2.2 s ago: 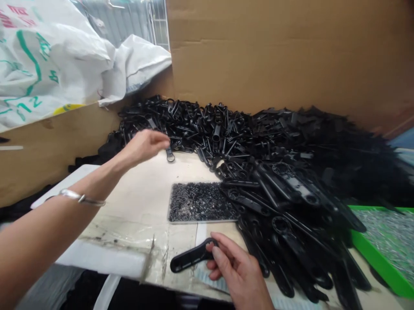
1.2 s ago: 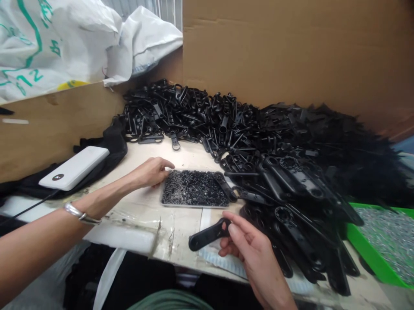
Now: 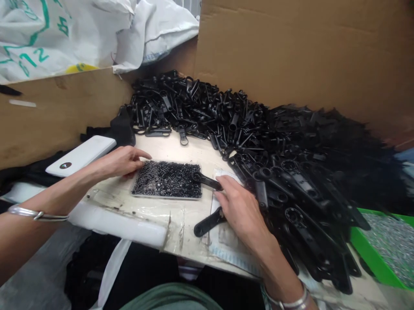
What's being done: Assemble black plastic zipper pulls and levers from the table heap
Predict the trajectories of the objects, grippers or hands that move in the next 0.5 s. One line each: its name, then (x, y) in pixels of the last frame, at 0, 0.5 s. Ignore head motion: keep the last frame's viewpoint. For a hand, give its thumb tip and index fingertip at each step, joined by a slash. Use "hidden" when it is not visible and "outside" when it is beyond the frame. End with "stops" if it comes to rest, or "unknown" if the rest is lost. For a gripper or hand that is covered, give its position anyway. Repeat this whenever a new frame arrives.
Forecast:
black plastic lever shell with hole: (208, 181) (221, 191)
right hand: (219, 191)/(214, 183) (230, 200)/(227, 190)

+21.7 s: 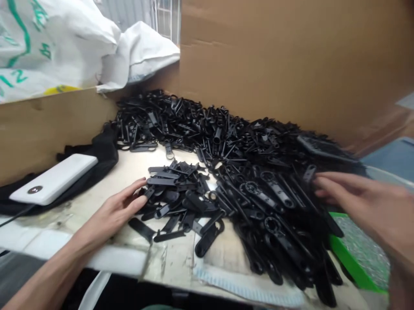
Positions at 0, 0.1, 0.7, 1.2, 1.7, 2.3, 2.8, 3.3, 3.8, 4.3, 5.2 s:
flat black plastic lever cover: hidden hidden (193, 200) (237, 264) outside outside (238, 277) (225, 250) (223, 249) (218, 257) (228, 266)
black plastic lever body: hidden hidden hidden hidden hidden (297, 222) (211, 260) (213, 261) (220, 253) (217, 259) (227, 269)
left hand: (150, 195)/(149, 180) (148, 193)/(150, 180) (158, 246)/(163, 236) (221, 265)/(228, 256) (290, 239)/(289, 246) (297, 239)/(298, 234) (218, 248)/(232, 246) (219, 257)/(228, 231) (217, 258)/(227, 231) (225, 270)/(234, 239) (228, 283)/(234, 288)
right hand: (329, 176)/(321, 176) (301, 192)/(295, 189) (201, 206)/(196, 194) (238, 271)/(231, 263) outside outside/(334, 308) (244, 276)/(244, 250) (227, 251)/(233, 231) (223, 253)/(225, 233) (230, 253)/(230, 229) (231, 261)/(230, 245)

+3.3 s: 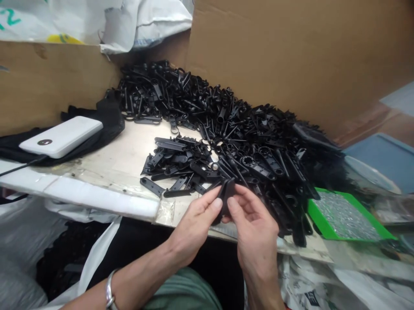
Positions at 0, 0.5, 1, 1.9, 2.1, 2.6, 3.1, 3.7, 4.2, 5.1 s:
flat black plastic lever cover: (228, 198) (227, 196) (223, 200) (231, 207) (229, 208) (233, 208) (227, 207) (232, 211) (226, 215) hidden
black plastic lever body: (219, 202) (224, 198) (222, 202) (229, 208) (228, 210) (231, 209) (227, 210) (232, 213) (225, 216) hidden
left hand: (225, 197)/(232, 183) (223, 199)/(231, 182) (229, 208)/(236, 188) (230, 218)/(234, 222) (231, 218)/(234, 225) (234, 219)/(234, 229) (234, 223)/(243, 213) (232, 223)/(244, 218) (235, 224)/(237, 232) (150, 167)/(156, 160)
right hand: (230, 197)/(234, 186) (227, 198)/(228, 187) (234, 195)/(233, 182) (234, 201)/(233, 192) (234, 201)/(233, 192) (237, 202)/(236, 195) (236, 200)/(234, 191) (235, 207)/(237, 198) (240, 199)/(231, 198) (206, 169)/(199, 160)

